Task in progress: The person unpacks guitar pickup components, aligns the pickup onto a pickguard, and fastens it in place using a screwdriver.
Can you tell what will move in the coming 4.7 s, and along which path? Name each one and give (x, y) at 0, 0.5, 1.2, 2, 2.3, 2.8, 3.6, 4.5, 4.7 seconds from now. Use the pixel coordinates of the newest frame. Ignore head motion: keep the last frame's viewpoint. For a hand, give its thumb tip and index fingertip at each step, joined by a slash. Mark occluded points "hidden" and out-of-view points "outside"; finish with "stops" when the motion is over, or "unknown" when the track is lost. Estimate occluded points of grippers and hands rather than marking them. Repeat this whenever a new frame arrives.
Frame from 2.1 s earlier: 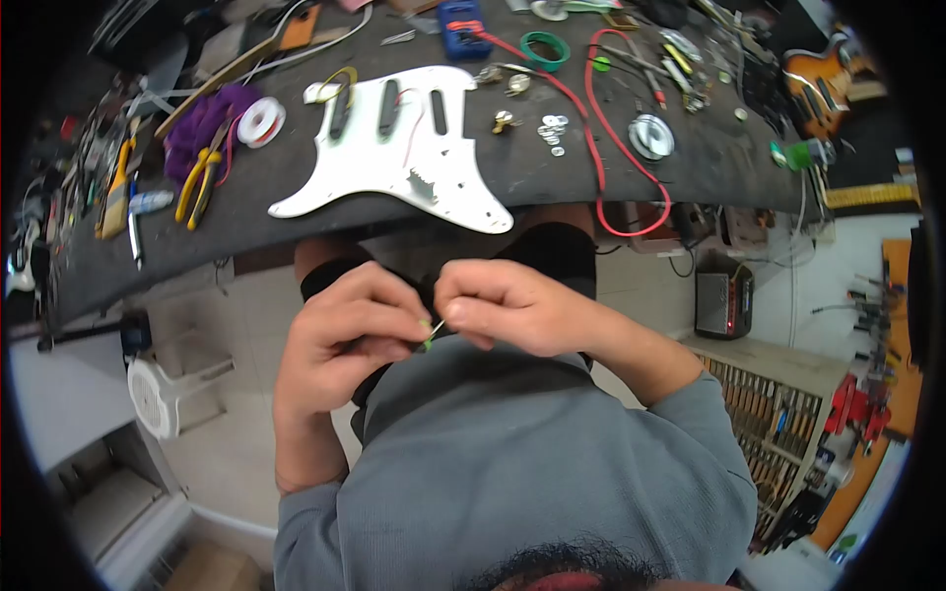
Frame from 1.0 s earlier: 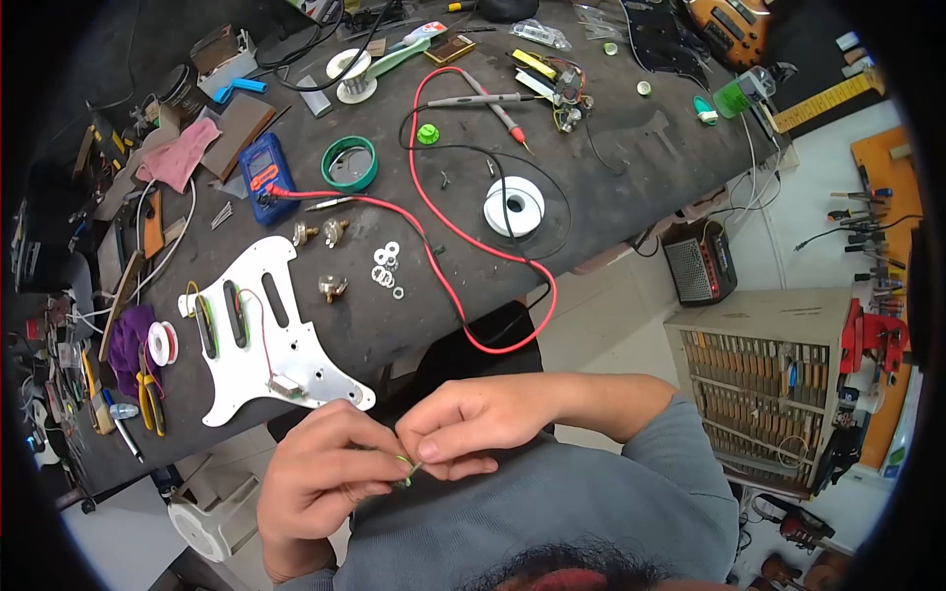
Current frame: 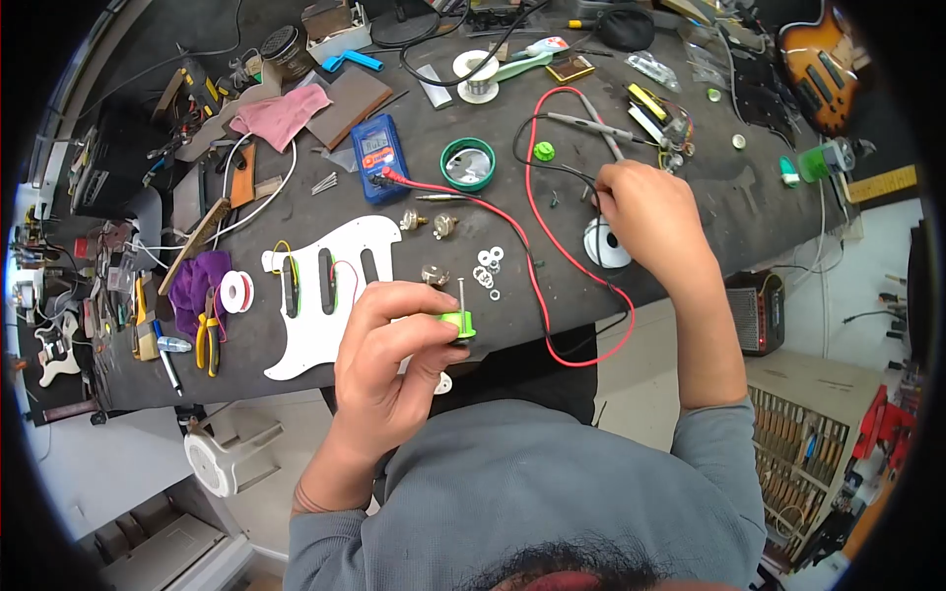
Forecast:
green and black guitar pickup: (457, 325) (377, 434) (356, 487) (369, 486) (370, 486) (376, 483) (408, 514) (383, 479) (383, 477)
long silver screw: (461, 295) (382, 398) (366, 444) (378, 443) (379, 443) (395, 457) (430, 501) (390, 443) (384, 442)
left hand: (465, 345)/(448, 325) (393, 442)/(367, 442) (312, 468)/(346, 439) (325, 462)/(354, 441) (327, 461)/(356, 441) (362, 490)/(368, 460) (400, 518)/(407, 506) (356, 463)/(372, 443) (356, 460)/(369, 440)
right hand: (608, 195)/(613, 196) (593, 197)/(598, 188) (380, 465)/(368, 439) (389, 466)/(382, 437) (391, 469)/(383, 444) (580, 195)/(581, 181) (428, 514)/(442, 529) (395, 453)/(411, 458) (391, 455)/(402, 451)

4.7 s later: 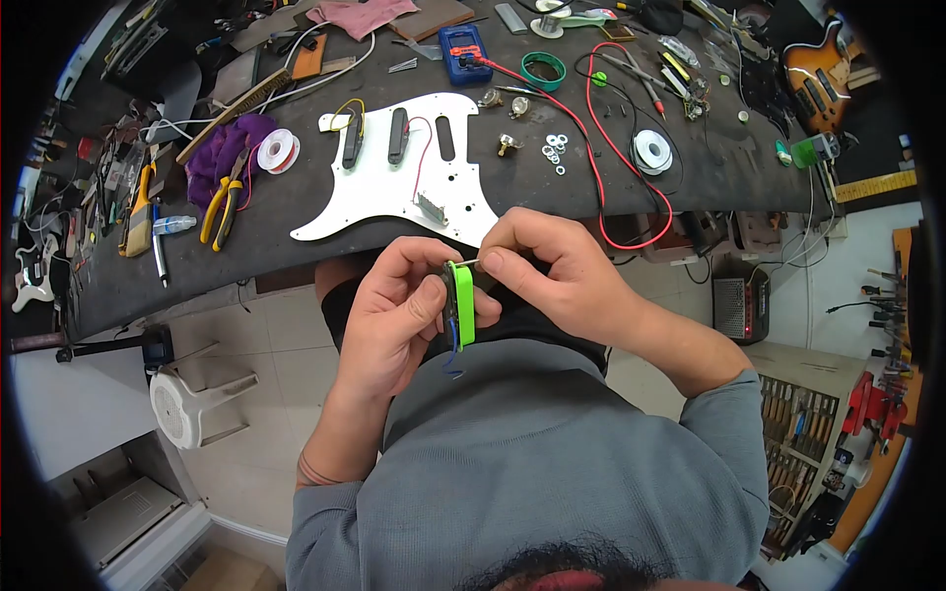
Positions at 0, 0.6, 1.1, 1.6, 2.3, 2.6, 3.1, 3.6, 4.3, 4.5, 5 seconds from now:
green and black guitar pickup: (461, 306) (412, 272) (394, 256) (363, 251) (367, 181) (373, 178) (355, 193) (341, 203) (511, 166) (582, 178) (588, 193)
long silver screw: (467, 263) (547, 156) (582, 109) (587, 116) stops
left hand: (434, 276)/(453, 255) (373, 246)/(386, 223) (354, 238)/(361, 213) (328, 229)/(335, 202) (343, 140)/(359, 118) (351, 131)/(367, 117) (324, 155)/(337, 134) (301, 172)/(311, 152) (506, 137)/(508, 117) (599, 159)/(593, 144) (603, 164)/(598, 155)
right hand: (486, 264)/(491, 269) (593, 116)/(597, 110) (599, 115)/(604, 114) (644, 121)/(642, 119) (735, 152)/(734, 149) stops

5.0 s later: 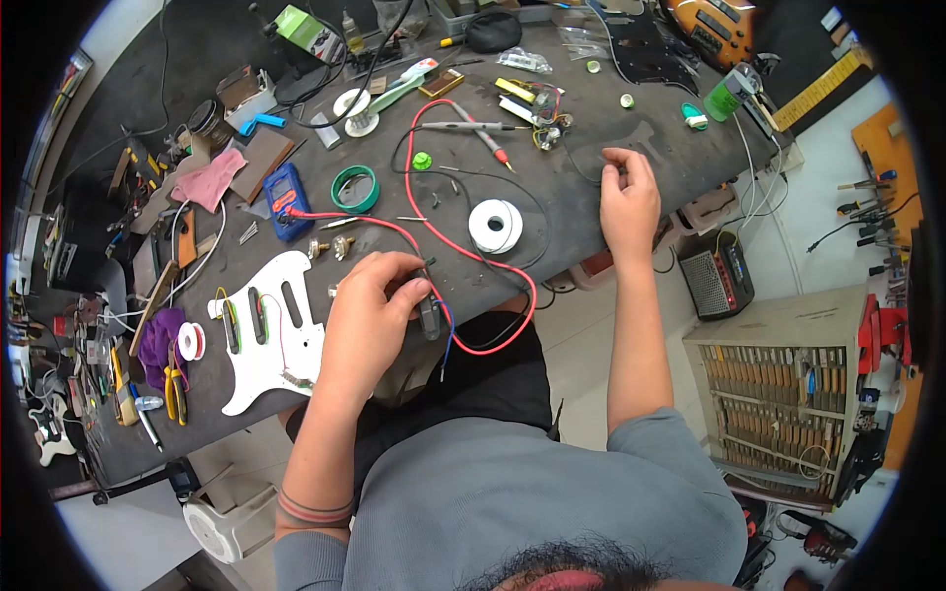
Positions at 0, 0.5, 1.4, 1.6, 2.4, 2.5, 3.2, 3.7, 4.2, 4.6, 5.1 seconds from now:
clear plastic packaging tray: (582, 40) (582, 40) (582, 40) (579, 37) (554, 46) (553, 47) (592, 61) (426, 344) (355, 475) (337, 466) (338, 464)
small metal springs and screws: hidden hidden hidden hidden hidden hidden hidden hidden (376, 437) (352, 431) (364, 431)
left hand: (422, 285)/(419, 271) (418, 277)/(414, 265) (333, 308)/(325, 286) (324, 313)/(315, 287) (354, 287)/(349, 262) (357, 287)/(352, 261) (352, 315)/(348, 289) (333, 365)/(372, 296) (325, 464)/(348, 432) (311, 457)/(326, 424) (312, 460)/(326, 425)
right hand: (611, 167)/(609, 158) (598, 167)/(597, 165) (579, 78)/(583, 66) (552, 51)/(567, 47) (595, 68)/(591, 62) (590, 69)/(587, 62) (628, 89)/(631, 83) (539, 362)/(532, 345) (398, 438)/(384, 435) (377, 432)/(357, 430) (369, 374)/(366, 374)

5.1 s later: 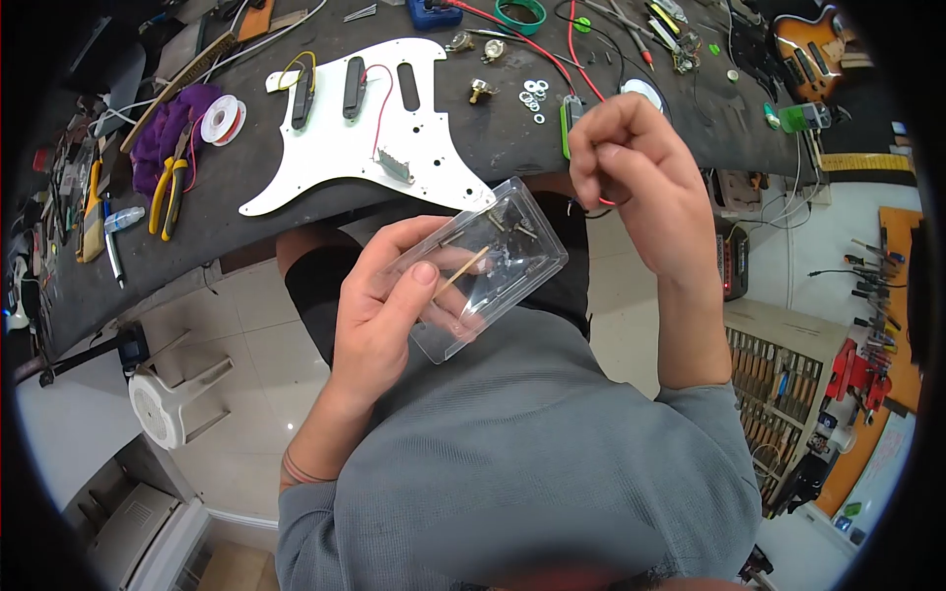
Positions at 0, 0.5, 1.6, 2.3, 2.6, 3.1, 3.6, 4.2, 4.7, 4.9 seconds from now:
clear plastic packaging tray: (470, 269) (479, 256) (477, 257) (468, 254) (468, 257) (479, 254) (462, 233) (464, 213) outside outside
left hand: (423, 261)/(445, 221) (441, 251)/(455, 211) (433, 249)/(450, 207) (416, 250)/(438, 204) (407, 251)/(433, 205) (420, 252)/(442, 206) (421, 242)/(426, 192) (439, 224)/(431, 177) outside outside
right hand: (604, 142)/(591, 144) (526, 213)/(529, 198) (555, 214)/(554, 205) (549, 218)/(550, 206) (544, 227)/(546, 215) (617, 121)/(597, 145) (543, 203)/(560, 196) (532, 177)/(536, 162) (638, 68)/(620, 78) (646, 96)/(643, 123)

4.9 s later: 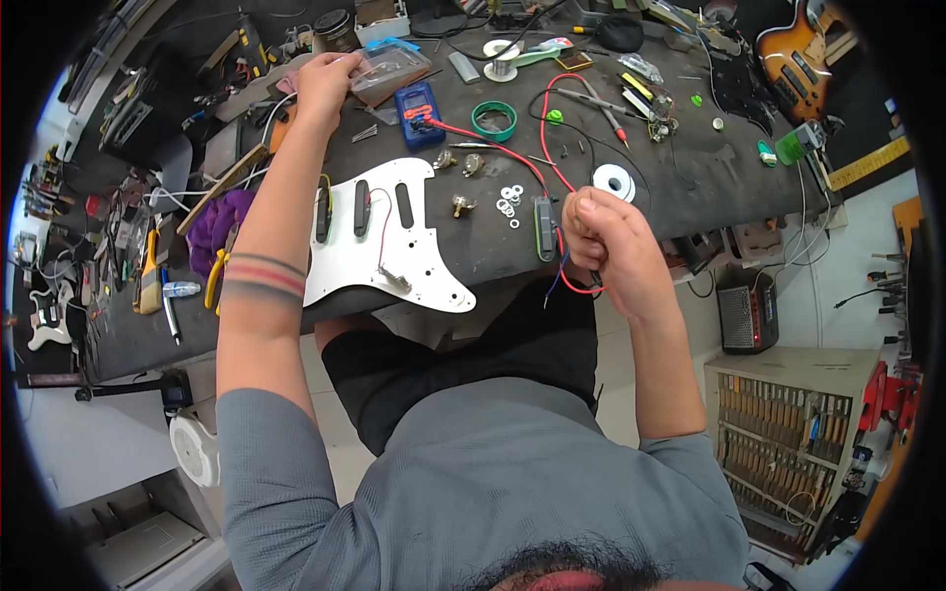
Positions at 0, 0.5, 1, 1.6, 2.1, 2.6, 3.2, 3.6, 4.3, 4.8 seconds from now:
small metal springs and screws: hidden (541, 216) (501, 280) hidden hidden (458, 356) (456, 361) (459, 361) (453, 355) (457, 352)
left hand: (357, 52)/(357, 57) (363, 55)/(353, 60) (483, 307)/(480, 275) (453, 354)/(460, 334) (445, 358)/(451, 342) (441, 365)/(443, 353) (442, 367)/(439, 358) (442, 368)/(440, 359) (441, 360)/(439, 348) (443, 356)/(444, 341)
right hand: (578, 200)/(579, 225) (547, 216)/(537, 216) (505, 286)/(502, 273) (468, 353)/(473, 347) (463, 355)/(475, 351) (464, 363)/(478, 357) (466, 366)/(480, 362) (469, 365)/(482, 362) (463, 364)/(463, 349) (464, 362)/(468, 351)

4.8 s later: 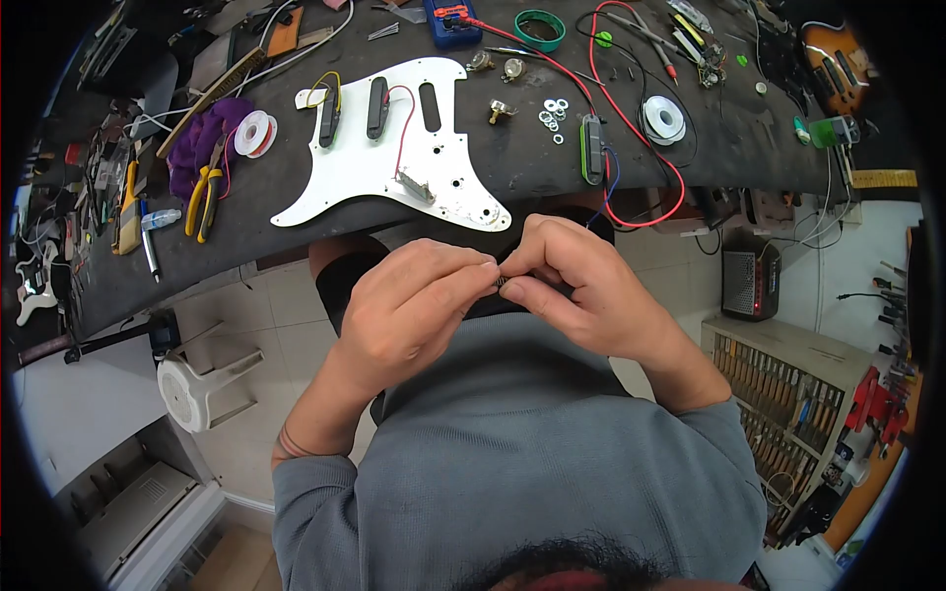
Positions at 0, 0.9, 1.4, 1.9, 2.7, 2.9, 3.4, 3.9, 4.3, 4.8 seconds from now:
small metal springs and screws: (501, 279) (497, 270) (494, 266) (485, 266) (530, 259) (532, 263) (527, 266) (522, 270) (473, 218) hidden
left hand: (481, 283)/(492, 263) (478, 279)/(485, 265) (477, 276)/(478, 264) (469, 274)/(471, 263) (497, 274)/(511, 253) (496, 273)/(512, 249) (507, 282)/(523, 267) (496, 274)/(512, 253) (461, 224)/(469, 206) (448, 230)/(453, 212)
right hand: (508, 292)/(514, 279) (504, 286)/(506, 269) (513, 280)/(501, 260) (545, 228)/(492, 219) (546, 253)/(496, 227) (546, 255)/(495, 229) (534, 269)/(495, 227) (538, 257)/(493, 242) (606, 140)/(591, 132) (583, 53)/(576, 47)

